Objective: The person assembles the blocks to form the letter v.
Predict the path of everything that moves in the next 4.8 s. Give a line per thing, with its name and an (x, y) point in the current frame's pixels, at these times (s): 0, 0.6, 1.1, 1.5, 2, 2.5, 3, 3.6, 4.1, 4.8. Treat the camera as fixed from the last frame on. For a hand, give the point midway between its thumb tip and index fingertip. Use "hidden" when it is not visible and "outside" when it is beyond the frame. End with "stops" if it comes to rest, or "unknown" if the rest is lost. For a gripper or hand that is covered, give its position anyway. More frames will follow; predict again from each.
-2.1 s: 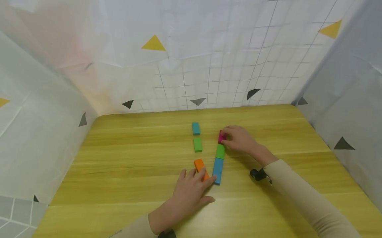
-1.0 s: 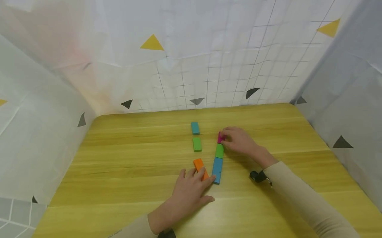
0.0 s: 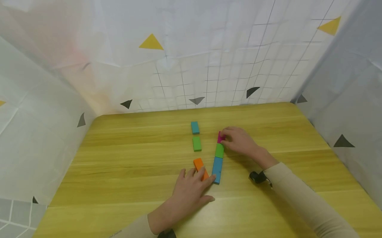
left hand: (220, 187) (220, 187) (219, 186) (217, 182) (212, 173) (208, 167) (206, 160) (201, 151) (201, 149) (203, 147)

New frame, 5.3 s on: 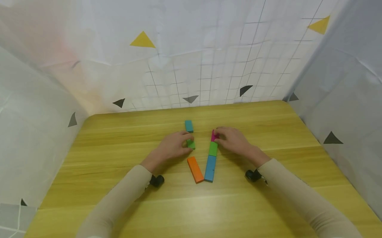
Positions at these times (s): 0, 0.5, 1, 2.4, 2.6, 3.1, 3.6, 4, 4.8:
green block: (190, 142) (189, 143) (186, 145) (187, 149) stops
left hand: (197, 146) (195, 146) (193, 148) (193, 153) stops

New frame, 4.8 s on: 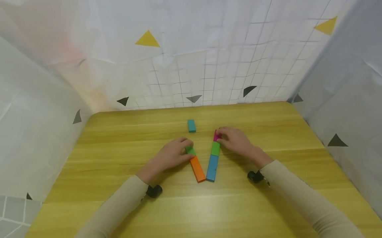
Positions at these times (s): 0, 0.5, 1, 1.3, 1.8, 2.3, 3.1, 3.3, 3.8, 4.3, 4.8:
teal block: (192, 126) (192, 126) (192, 126) (192, 126) (192, 126) (192, 126) (192, 127) (192, 127) (190, 128) (188, 130) (186, 133)
left hand: (197, 152) (197, 146) (195, 140) (193, 137) (193, 131) (196, 128) (198, 129) (198, 129) (196, 130) (194, 132) (192, 136)

